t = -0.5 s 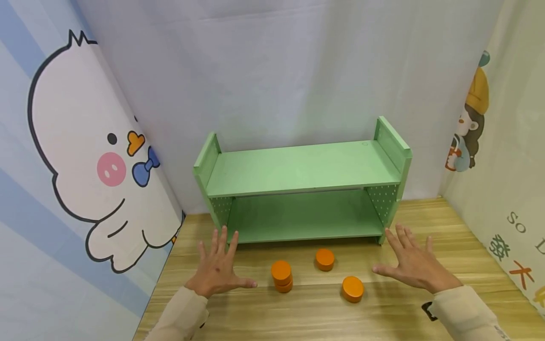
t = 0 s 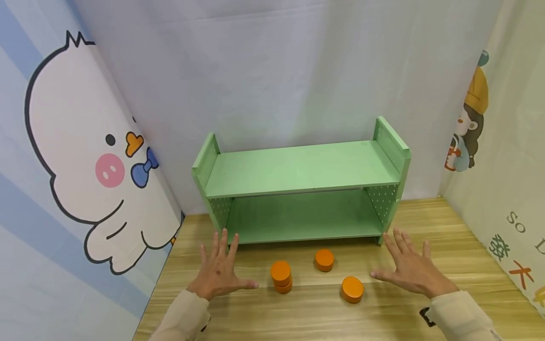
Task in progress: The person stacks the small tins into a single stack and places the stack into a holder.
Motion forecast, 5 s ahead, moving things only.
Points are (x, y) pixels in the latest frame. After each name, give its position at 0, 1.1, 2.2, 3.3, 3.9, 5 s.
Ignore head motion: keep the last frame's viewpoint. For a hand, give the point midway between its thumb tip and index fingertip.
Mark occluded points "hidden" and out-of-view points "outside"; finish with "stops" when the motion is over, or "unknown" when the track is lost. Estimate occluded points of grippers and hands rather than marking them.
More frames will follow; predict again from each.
small round orange tin: (353, 289) (353, 289) (353, 289) (353, 289) (352, 288) (346, 277)
right hand: (369, 249) (364, 258) (358, 267) (349, 277) (345, 277) (340, 268)

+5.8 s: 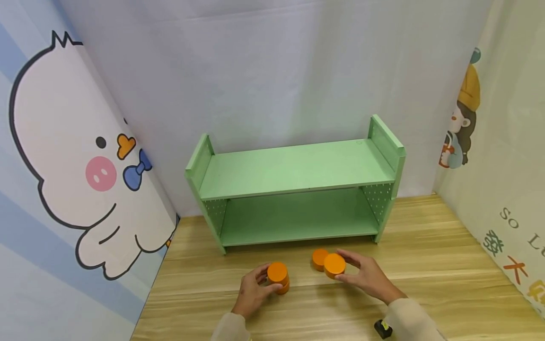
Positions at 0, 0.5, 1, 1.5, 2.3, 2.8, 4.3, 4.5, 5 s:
small round orange tin: (335, 265) (326, 260) (320, 257) (310, 255) (301, 255) (297, 256) (287, 263) (286, 264) (283, 265)
right hand: (329, 257) (321, 253) (315, 251) (306, 248) (297, 248) (293, 249) (284, 256) stops

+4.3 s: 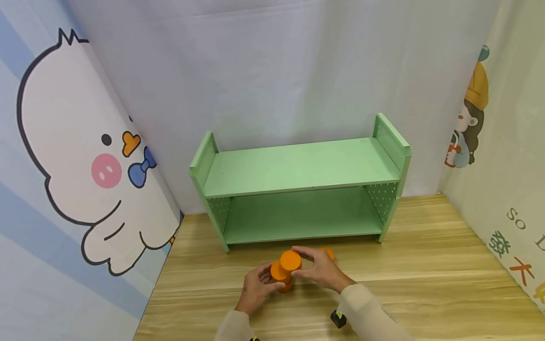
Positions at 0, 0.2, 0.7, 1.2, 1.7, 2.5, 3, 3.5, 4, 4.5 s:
small round orange tin: (290, 261) (289, 262) (286, 264) (283, 264) (280, 264) stops
right hand: (287, 255) (286, 255) (284, 256) (279, 257) (278, 257) (277, 257) (276, 257) (276, 257) (291, 257) (311, 250)

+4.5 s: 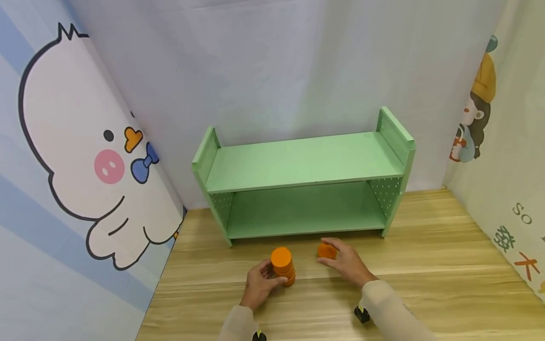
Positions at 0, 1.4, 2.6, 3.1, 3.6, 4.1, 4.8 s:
small round orange tin: (327, 251) (327, 251) (323, 245) (320, 244) (317, 243) (315, 243) (311, 241)
right hand: (313, 245) (320, 245) (317, 240) (315, 239) (312, 238) (309, 237) (306, 236)

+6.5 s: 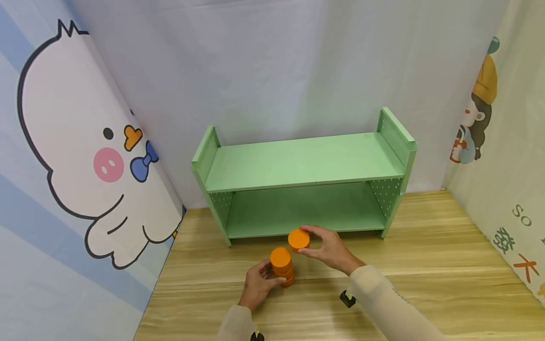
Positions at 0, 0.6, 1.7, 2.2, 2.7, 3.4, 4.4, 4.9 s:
small round orange tin: (299, 240) (292, 242) (283, 248) (280, 250) stops
right hand: (294, 236) (288, 237) (280, 242) (276, 245) (275, 245) (285, 248) (286, 261) (283, 264)

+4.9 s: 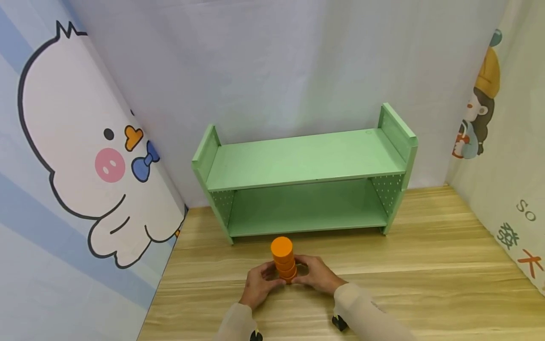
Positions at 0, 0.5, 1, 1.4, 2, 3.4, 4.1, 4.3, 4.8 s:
pair of stacked orange tins: (287, 274) (287, 273) (286, 272) (289, 268) (294, 262) (299, 244) (302, 232) (301, 226) (302, 218)
small round orange tin: (284, 262) (284, 262) (284, 262) (287, 257) (292, 249) (298, 229) (301, 215) (300, 210) (301, 199)
small round orange tin: (282, 249) (282, 249) (281, 249) (285, 244) (290, 235) (298, 212) (300, 196) (300, 191) (300, 179)
left hand: (280, 264) (280, 265) (280, 264) (283, 261) (288, 254) (294, 237) (296, 227) (296, 223) (296, 215)
right hand: (284, 262) (284, 262) (284, 261) (287, 258) (292, 252) (297, 235) (299, 224) (299, 219) (299, 211)

